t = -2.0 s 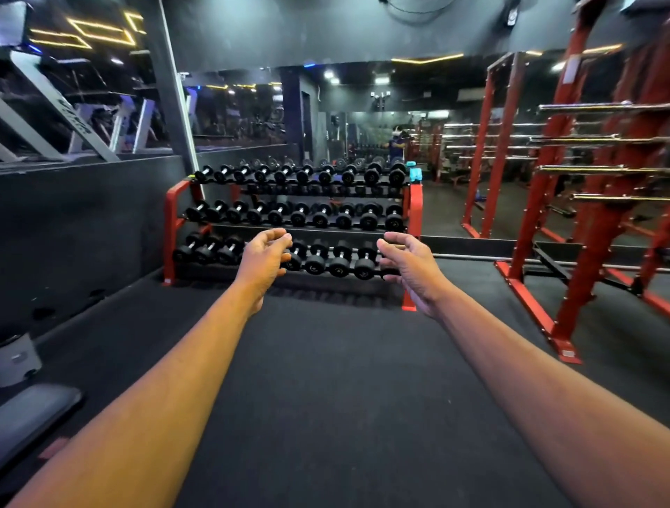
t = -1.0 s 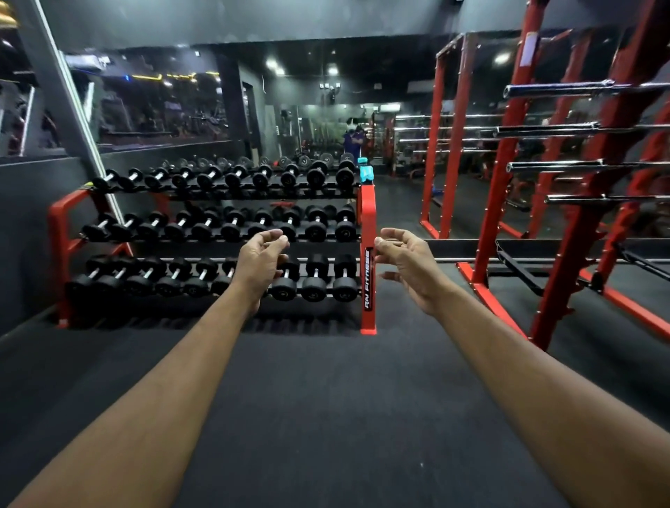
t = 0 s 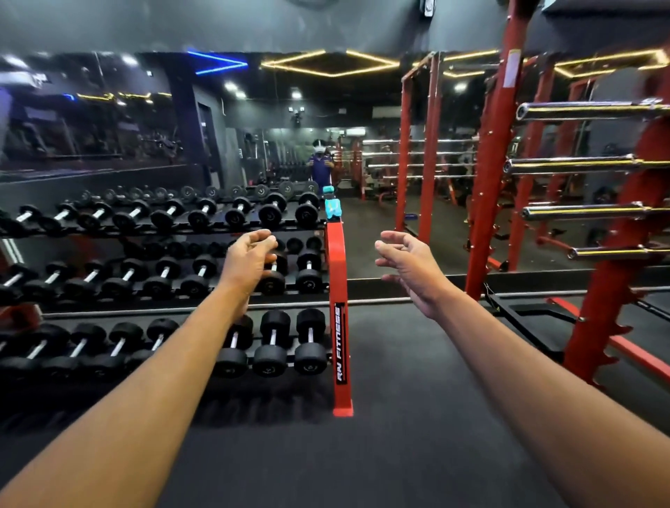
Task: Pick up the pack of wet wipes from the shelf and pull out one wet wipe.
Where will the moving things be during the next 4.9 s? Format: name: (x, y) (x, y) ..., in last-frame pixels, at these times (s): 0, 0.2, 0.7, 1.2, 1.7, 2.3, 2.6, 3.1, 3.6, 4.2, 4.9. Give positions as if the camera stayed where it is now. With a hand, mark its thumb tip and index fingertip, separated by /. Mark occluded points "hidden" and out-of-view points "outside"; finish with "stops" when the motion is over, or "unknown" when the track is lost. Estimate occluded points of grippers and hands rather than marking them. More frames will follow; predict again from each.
left hand: (271, 238)/(273, 234) (282, 229)/(284, 226) (292, 199)/(294, 196) (319, 192)/(320, 191) (338, 185)/(337, 183) (340, 184)/(339, 182) (335, 186)/(334, 185) (327, 198)/(326, 197) (326, 212)/(324, 210) stops
right hand: (375, 242)/(379, 236) (373, 234)/(377, 228) (354, 202)/(358, 199) (365, 196)/(367, 193) (374, 185)/(375, 183) (370, 181)/(370, 180) (361, 184)/(361, 183) (341, 196)/(340, 193) (334, 208)/(332, 207) stops

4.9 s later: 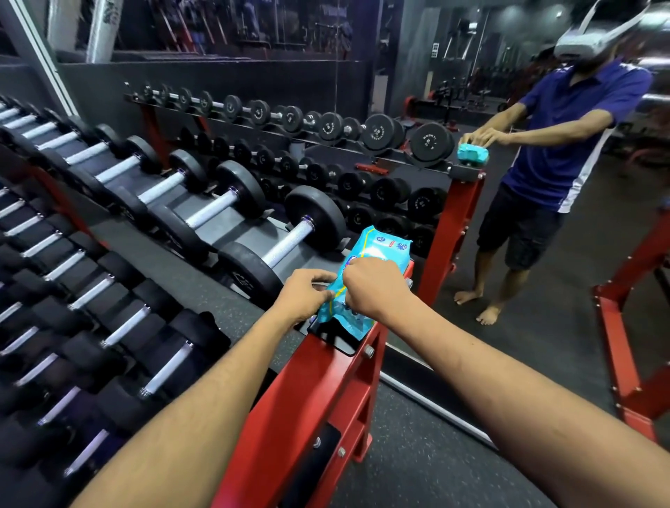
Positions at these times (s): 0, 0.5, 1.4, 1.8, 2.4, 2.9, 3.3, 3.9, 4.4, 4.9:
left hand: (328, 296)/(334, 280) (328, 299)/(333, 281) (345, 293)/(341, 276) (349, 295)/(345, 271) (355, 295)/(359, 244) (359, 299)/(370, 241) (360, 300)/(372, 243) (362, 304)/(379, 250) (362, 305)/(376, 249) (366, 305)/(375, 246)
right hand: (354, 290)/(355, 279) (355, 292)/(356, 274) (357, 284)/(361, 277) (375, 262)/(380, 270) (393, 230)/(390, 234) (402, 224)/(398, 224) (399, 225)/(397, 233) (368, 267)/(370, 264) (367, 267)/(369, 262) (375, 254)/(374, 257)

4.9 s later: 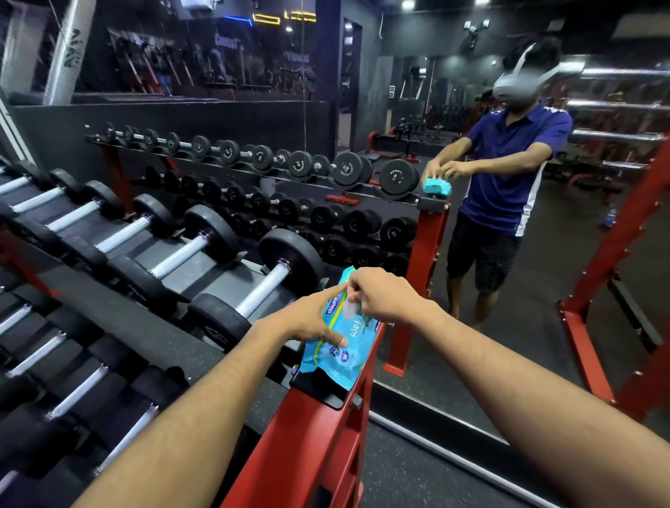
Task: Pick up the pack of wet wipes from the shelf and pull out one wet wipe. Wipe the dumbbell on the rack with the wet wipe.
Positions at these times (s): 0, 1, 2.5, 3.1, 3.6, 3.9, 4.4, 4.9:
turquoise pack of wet wipes: (343, 331) (353, 321) stops
white wet wipe: (353, 309) (346, 269) outside outside outside (27, 436) (130, 363) (154, 331)
left hand: (351, 352)/(355, 286) (341, 290)/(339, 273) outside outside outside (5, 442)/(12, 408) (114, 360)/(119, 344) (152, 311)/(158, 310)
right hand: (356, 296)/(356, 300) (367, 243)/(366, 248) outside/(29, 479) outside outside (15, 441)/(42, 392) (133, 360)/(138, 341) (141, 321)/(157, 313)

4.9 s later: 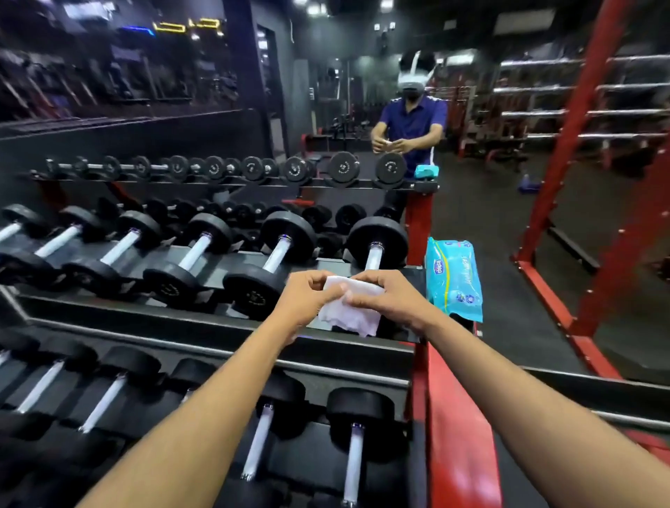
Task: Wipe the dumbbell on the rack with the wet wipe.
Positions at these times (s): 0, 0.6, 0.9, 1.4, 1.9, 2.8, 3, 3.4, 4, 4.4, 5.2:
white wet wipe: (351, 305) (392, 258) (367, 263) (365, 255) (362, 265) (362, 259) (362, 273) (362, 267) (363, 273) (372, 277) (380, 264)
left hand: (344, 289)/(342, 289) (347, 271)/(350, 268) (342, 268)/(344, 264) (341, 271)/(344, 262) (343, 272)/(348, 262) (338, 275)/(339, 263) (338, 275)/(340, 263) (338, 276)/(341, 264) (339, 274)/(344, 265) (345, 271)/(350, 264) (349, 270)/(343, 259)
right hand: (344, 297)/(345, 291) (398, 253)/(396, 253) (384, 273)/(367, 269) (369, 262)/(370, 268) (375, 272)/(362, 272) (387, 263)/(362, 263) (384, 288)/(362, 289) (374, 276)/(368, 273) (368, 282)/(368, 280) (372, 274)/(375, 274) (383, 251)/(387, 265)

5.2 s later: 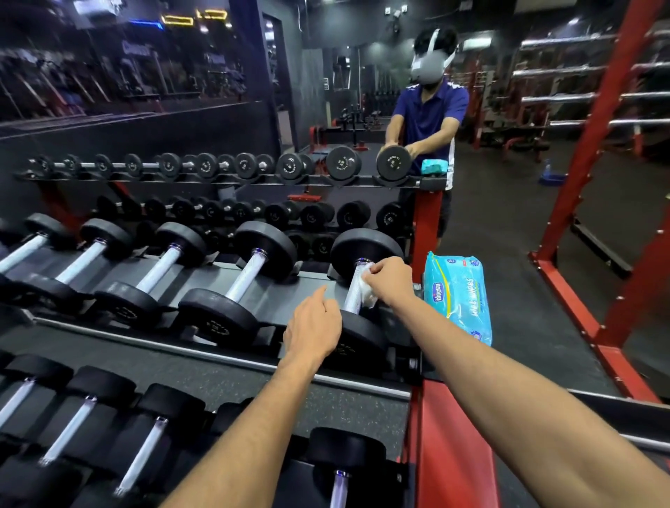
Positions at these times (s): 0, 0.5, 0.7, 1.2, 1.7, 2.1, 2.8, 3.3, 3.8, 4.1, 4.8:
white wet wipe: (367, 286) (366, 289) (367, 312) (368, 310) (348, 298) (348, 294) (360, 293) (351, 278) (347, 287) (345, 293) (343, 296)
right hand: (372, 271)/(376, 288) (383, 290)/(382, 285) (378, 319)/(376, 310) (380, 315)/(372, 314) (370, 271)/(349, 294) (372, 258)/(339, 290) (372, 297)/(374, 298) (366, 287)/(351, 286) (358, 305)/(347, 311) (359, 283)/(353, 290) (357, 301)/(356, 309)

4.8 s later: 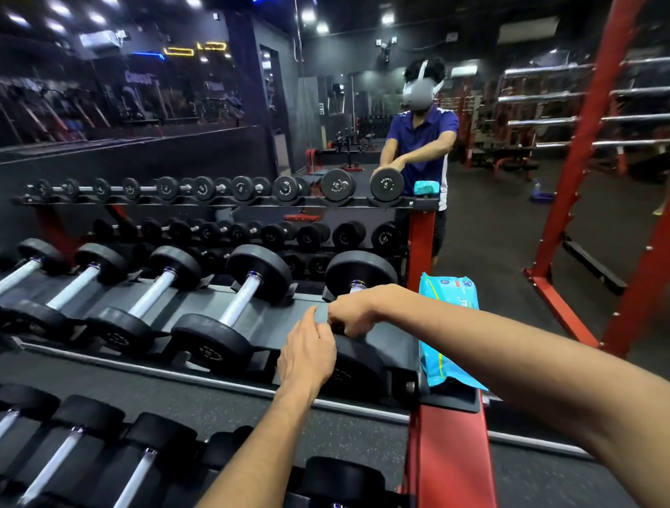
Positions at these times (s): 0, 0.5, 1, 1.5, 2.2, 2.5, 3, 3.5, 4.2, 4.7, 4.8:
white wet wipe: (338, 319) (337, 322) (339, 330) (352, 319) (360, 317) (361, 333) (357, 318) (301, 365) outside (167, 483) (173, 449)
left hand: (318, 321)/(310, 302) (318, 322)/(312, 303) (317, 322)/(311, 303) (318, 321)/(312, 303) (317, 322)/(311, 303) (317, 322)/(311, 303) (315, 327)/(302, 312) (241, 370)/(250, 353) outside/(134, 497) (62, 491)/(89, 460) (82, 451)/(106, 426)
right hand: (351, 323)/(351, 332) (371, 330)/(343, 336) (356, 336)/(343, 336) (356, 317)/(351, 314) (366, 309)/(357, 311) (358, 340)/(347, 341) (359, 311)/(375, 313) (310, 348)/(307, 366) outside (177, 465)/(165, 473) (183, 434)/(173, 441)

